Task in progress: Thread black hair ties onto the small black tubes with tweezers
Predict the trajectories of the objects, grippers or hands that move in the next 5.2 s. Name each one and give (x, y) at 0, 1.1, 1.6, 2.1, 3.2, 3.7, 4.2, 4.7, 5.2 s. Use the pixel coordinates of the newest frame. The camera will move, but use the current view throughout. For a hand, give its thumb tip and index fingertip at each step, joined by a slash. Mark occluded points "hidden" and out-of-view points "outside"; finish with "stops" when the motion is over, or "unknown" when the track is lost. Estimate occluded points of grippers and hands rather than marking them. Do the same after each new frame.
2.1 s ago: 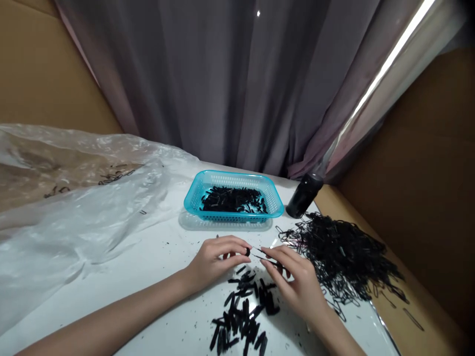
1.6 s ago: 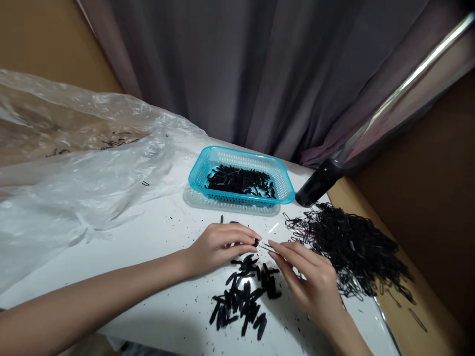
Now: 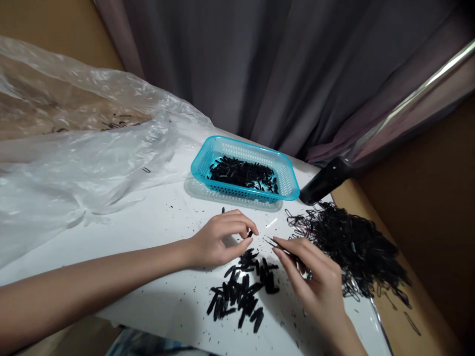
small black tube: (250, 233) (256, 240) (255, 243) (253, 236) hidden hidden hidden hidden hidden
small black tube: hidden hidden hidden hidden (254, 239) (258, 232) (259, 238) (251, 228) (255, 237)
left hand: (252, 239)/(246, 248) (258, 249)/(258, 250) (257, 251)/(259, 252) (257, 247)/(255, 245) (251, 240)/(250, 242) (260, 230)/(253, 233) (262, 240)/(259, 249) (253, 236)/(241, 238) (259, 248)/(255, 246)
right hand: (281, 253)/(273, 244) (278, 256)/(268, 245) (280, 257)/(265, 250) (283, 251)/(274, 244) (273, 246)/(267, 239) (274, 246)/(267, 237) (274, 249)/(267, 243) (278, 248)/(271, 239) (276, 251)/(265, 244)

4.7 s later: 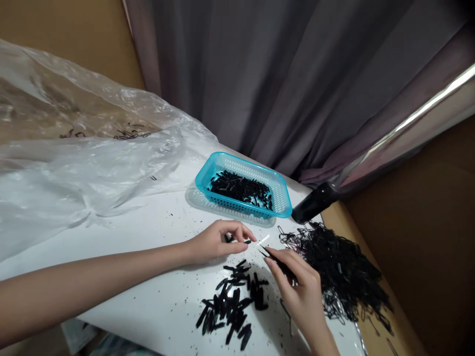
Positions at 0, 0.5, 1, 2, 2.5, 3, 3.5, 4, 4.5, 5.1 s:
black tweezers: (278, 263) (275, 266) (271, 266) (277, 267) (271, 271) (271, 270) (269, 270) (269, 284) (272, 272) (269, 270)
small black tube: (247, 241) (250, 250) (248, 252) (246, 255) (247, 258) (247, 259) (247, 260) (246, 257) (249, 258) hidden
left hand: (249, 249)/(237, 250) (253, 260)/(250, 258) (252, 262)/(248, 262) (248, 263)/(243, 268) (249, 270)/(247, 269) (251, 271)/(247, 270) (251, 272)/(246, 271) (250, 266)/(246, 268) (252, 274)/(247, 269) (241, 255)/(239, 256)
right hand: (270, 262)/(264, 253) (268, 265)/(259, 258) (267, 266)/(256, 258) (271, 268)/(262, 263) (269, 274)/(257, 263) (269, 272)/(259, 266) (267, 272)/(257, 267) (264, 286)/(253, 282) (270, 275)/(258, 265) (263, 269)/(258, 268)

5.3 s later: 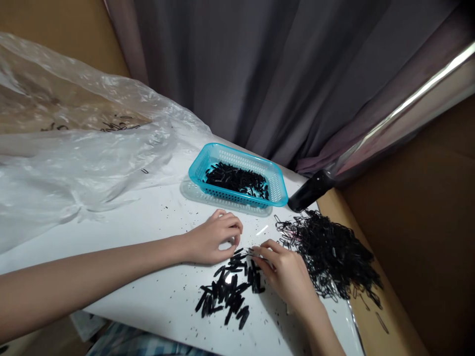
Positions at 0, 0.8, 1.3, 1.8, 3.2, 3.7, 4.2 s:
small black tube: hidden (240, 243) (241, 248) (245, 244) (247, 237) (246, 238) (246, 234)
left hand: (235, 246)/(236, 250) (234, 246)/(239, 244) (238, 242)/(239, 246) (240, 243)/(237, 243) (246, 240)/(247, 246) (245, 243)/(250, 247) (245, 236)/(249, 241)
right hand: (257, 255)/(251, 253) (259, 251)/(253, 250) (257, 251)/(252, 250) (259, 249)/(252, 248) (266, 249)/(258, 243) (266, 251)/(255, 246) (265, 253)/(255, 247)

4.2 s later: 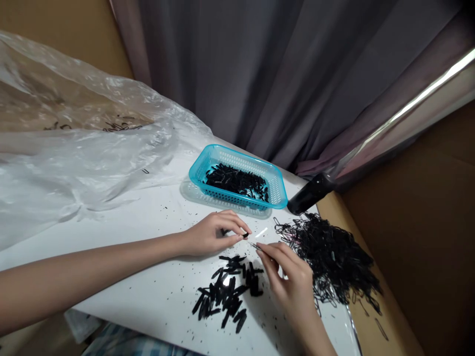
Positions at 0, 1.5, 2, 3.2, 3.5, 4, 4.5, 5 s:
black tweezers: (266, 253) (269, 257) (266, 260) (264, 259) (275, 249) (275, 253) (269, 254) (269, 254)
small black tube: (245, 235) (246, 241) (238, 222) hidden hidden hidden hidden hidden
small black tube: hidden hidden hidden (243, 253) (246, 238) (248, 240) stops
left hand: (244, 237)/(247, 243) (244, 242)/(249, 246) (235, 224)/(231, 231) (239, 252)/(240, 259) (244, 238)/(235, 247) (248, 243)/(242, 250) (249, 248)/(249, 250) (248, 249)/(249, 251)
right hand: (263, 255)/(253, 249) (258, 255)/(249, 253) (259, 258)/(253, 256) (259, 258)/(251, 259) (270, 248)/(263, 239) (270, 252)/(261, 242) (266, 256)/(255, 246) (265, 255)/(256, 246)

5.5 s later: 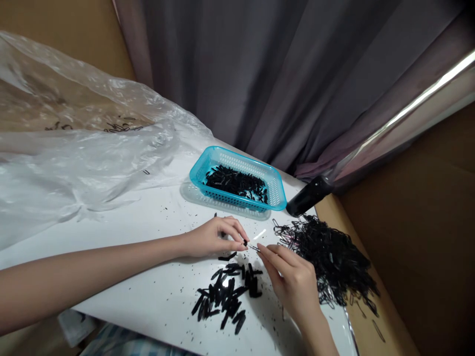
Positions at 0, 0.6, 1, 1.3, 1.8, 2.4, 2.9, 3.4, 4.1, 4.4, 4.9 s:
black tweezers: (266, 253) (264, 255) (265, 256) (269, 255) (269, 255) (267, 255) (279, 257) (261, 260) (260, 255) (263, 252) (267, 252)
small black tube: (245, 242) (244, 245) (246, 246) (246, 243) (247, 244) (246, 247) (246, 248) (232, 227) hidden hidden hidden
left hand: (249, 249)/(245, 254) (245, 252)/(241, 258) (246, 252)/(246, 256) (247, 249)/(248, 252) (247, 250)/(248, 253) (246, 252)/(249, 257) (245, 252)/(249, 258) (232, 231)/(224, 237) (238, 242)/(234, 249) (242, 243)/(240, 254) (241, 241)/(230, 248)
right hand: (267, 255)/(255, 246) (266, 257)/(255, 250) (266, 259)/(253, 253) (266, 257)/(258, 249) (266, 255)/(257, 248) (265, 256)/(256, 250) (272, 258)/(263, 256) (255, 259)/(248, 254) (256, 254)/(248, 250) (261, 252)/(253, 245) (263, 253)/(256, 242)

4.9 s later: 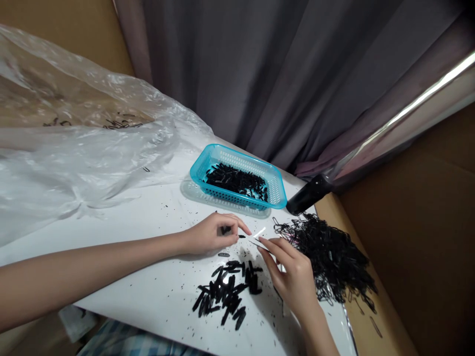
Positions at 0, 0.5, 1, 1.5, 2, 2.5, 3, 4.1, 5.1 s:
black tweezers: (267, 249) (267, 249) (270, 248) (267, 248) (266, 250) (266, 250) (271, 250) (272, 258) (263, 248)
small black tube: (242, 236) (246, 239) (245, 239) (246, 235) (249, 238) (248, 238) (246, 236) (244, 250) (248, 237)
left hand: (241, 239)/(231, 246) (245, 244)/(238, 250) (248, 247)/(245, 251) (250, 234)/(247, 245) (247, 239)/(238, 244) (247, 237)/(238, 246) (245, 232)/(249, 246) (243, 249)/(242, 248) (248, 234)/(239, 238)
right hand: (264, 251)/(256, 240) (266, 251)/(258, 241) (267, 251)/(260, 241) (265, 249)/(258, 238) (262, 249)/(256, 238) (264, 249)/(257, 237) (267, 250)/(262, 236) (260, 257)/(254, 253) (264, 250)/(256, 239)

